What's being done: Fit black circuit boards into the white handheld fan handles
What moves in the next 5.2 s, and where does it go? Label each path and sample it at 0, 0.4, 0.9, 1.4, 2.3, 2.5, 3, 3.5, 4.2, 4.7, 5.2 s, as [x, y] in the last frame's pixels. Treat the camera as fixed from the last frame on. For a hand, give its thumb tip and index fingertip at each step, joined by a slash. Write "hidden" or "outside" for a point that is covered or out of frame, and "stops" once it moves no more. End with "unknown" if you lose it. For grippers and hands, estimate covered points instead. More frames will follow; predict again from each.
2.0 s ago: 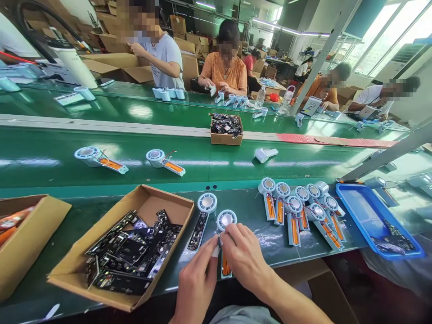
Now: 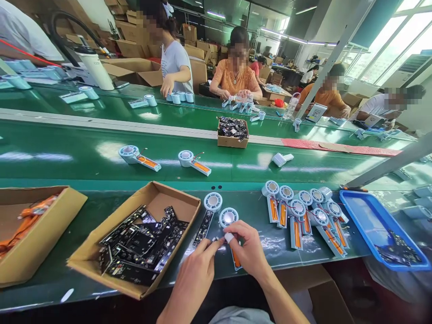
white handheld fan with orange battery: [230, 228] [230, 228] [230, 228] [230, 228] [231, 230] [231, 233] [223, 232] [226, 230] [225, 231] [226, 223] [239, 217]
black circuit board: [220, 241] [221, 241] [223, 238] [225, 240] [249, 254] [246, 268] [250, 237] [235, 256] [233, 243] [232, 235] [243, 226]
left hand: [206, 252]/[225, 240] [206, 251]/[224, 238] [215, 248]/[223, 238] [213, 246]/[225, 240] [227, 234]/[232, 247] [227, 226]/[244, 241] [226, 231]/[228, 230] [225, 231]/[228, 229] [226, 236]/[225, 227] [226, 235]/[223, 222] [228, 235]/[233, 232]
right hand: [229, 235]/[222, 234] [229, 239]/[219, 243] [231, 236]/[225, 240] [228, 236]/[222, 237] [234, 236]/[232, 234] [234, 252]/[233, 248] [241, 235]/[239, 224] [226, 264]/[235, 271] [233, 246]/[231, 248] [236, 248]/[232, 225] [246, 243]/[245, 218]

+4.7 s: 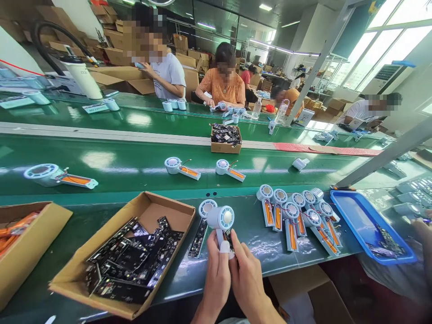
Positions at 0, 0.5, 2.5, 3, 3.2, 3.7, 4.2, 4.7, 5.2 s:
white handheld fan with circuit board: [203, 221] [203, 221] [279, 154] [290, 160] stops
white handheld fan with orange battery: [222, 229] [235, 223] [287, 153] [296, 159] stops
black circuit board: [228, 242] [239, 232] hidden hidden hidden hidden hidden hidden hidden
white handheld fan with orange battery: [181, 167] [181, 167] [181, 167] [181, 167] [181, 167] [207, 163] [218, 219] [222, 218] [219, 213]
white handheld fan with orange battery: [229, 169] [229, 169] [229, 169] [229, 169] [261, 154] [219, 159] [236, 207] [236, 210] [236, 212]
black circuit board: hidden hidden hidden hidden hidden hidden hidden [158, 218] [193, 238]
left hand: [222, 242]/[219, 229] [224, 242]/[229, 238] unknown
right hand: [232, 255]/[228, 232] [243, 249]/[241, 223] [272, 165]/[275, 161] [279, 160]/[279, 156] [259, 183]/[257, 177] [213, 173]/[217, 168] [229, 230]/[231, 219] [229, 226]/[226, 223] [219, 234]/[214, 235]

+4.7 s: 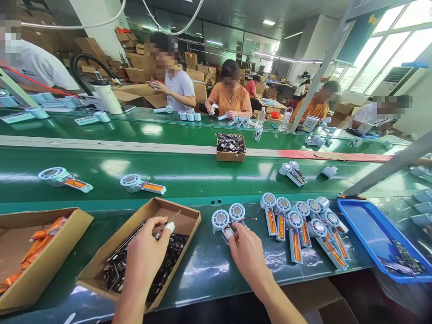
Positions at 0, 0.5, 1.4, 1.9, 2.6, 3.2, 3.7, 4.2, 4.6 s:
white handheld fan with orange battery: [223, 226] [220, 224] [217, 232] [210, 233] stops
black circuit board: [167, 224] [198, 245] [201, 239] [204, 249] [202, 246] [210, 256] stops
left hand: [169, 223]/[169, 223] [197, 260]/[201, 242] [210, 239]/[213, 237] [214, 248]/[214, 244] [209, 245]/[212, 255] [209, 261]/[216, 263] [207, 264]/[213, 267] [205, 265]/[214, 263] [204, 265]/[216, 262]
right hand: [232, 234]/[229, 231] [223, 241]/[218, 242] [219, 234]/[219, 236] [223, 244]/[213, 227] [224, 244]/[213, 246] [219, 249]/[218, 257] [219, 250]/[217, 258] [219, 250]/[215, 256] [221, 250]/[210, 255]

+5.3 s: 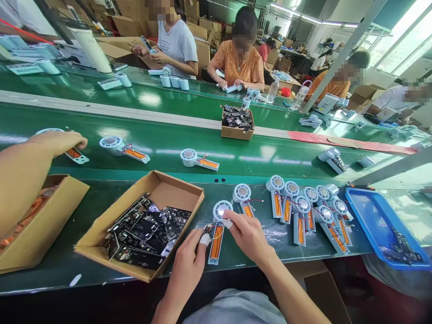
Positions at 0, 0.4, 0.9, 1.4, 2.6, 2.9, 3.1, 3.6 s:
left hand: [204, 238]/[212, 231] [203, 238]/[212, 232] [205, 236]/[208, 226] [208, 240]/[215, 229] [202, 237]/[205, 225] [198, 238]/[207, 220] [196, 247]/[215, 232] [203, 241]/[207, 225]
right hand: [228, 223]/[219, 215] [219, 229]/[212, 232] [221, 225]/[213, 227] [221, 228]/[216, 235] [218, 243]/[210, 242] [217, 237]/[211, 239] [222, 227]/[221, 224] [220, 228]/[212, 227]

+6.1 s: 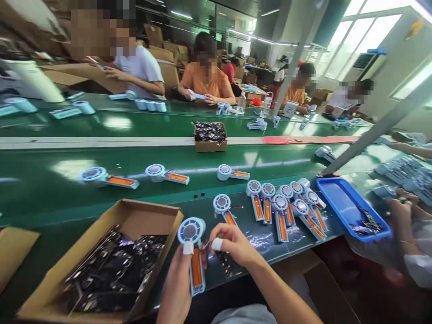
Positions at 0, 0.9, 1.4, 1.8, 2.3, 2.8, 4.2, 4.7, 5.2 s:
white handheld fan with orange battery: [193, 247] [187, 244] [191, 244] [197, 242] [196, 239] [197, 240] [193, 230] [189, 224] [189, 224]
black circuit board: [224, 261] [216, 240] [210, 259] [206, 255] [208, 250] [210, 252] [200, 238] [183, 241] [183, 241]
left hand: [190, 242]/[198, 243] [191, 244]/[189, 238] [190, 247]/[195, 240] [201, 253]/[196, 239] [198, 248]/[199, 236] [200, 243]/[199, 239] [81, 254]/[90, 241] unknown
right hand: [209, 247]/[211, 244] [209, 245]/[211, 233] [198, 271]/[210, 281] [202, 245]/[213, 264] [210, 256]/[205, 244] [213, 263]/[209, 241] [209, 252]/[203, 227] [224, 235]/[218, 224] [228, 213]/[223, 215]

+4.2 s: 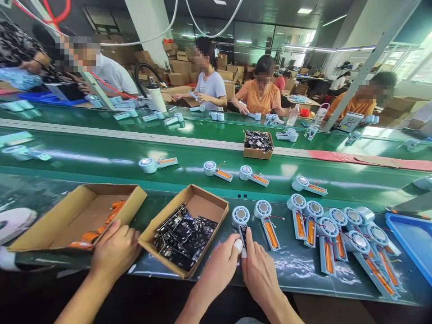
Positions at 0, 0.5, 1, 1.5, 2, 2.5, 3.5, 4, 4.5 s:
white handheld fan with orange battery: [266, 221] [266, 221] [265, 218] [261, 232] [260, 233] [260, 229] [255, 230] stops
black circuit board: [244, 236] [230, 233] stops
black circuit board: hidden hidden [230, 231] [242, 249] [248, 253] [254, 264] [242, 245] [240, 247] [244, 248]
right hand: [247, 252]/[245, 226] [264, 242]/[259, 228] [269, 221]/[264, 221] [269, 245]/[257, 243] [266, 245]/[260, 242] [264, 238]/[260, 238] [257, 250]/[247, 237] [255, 246]/[247, 248] [257, 247]/[250, 248]

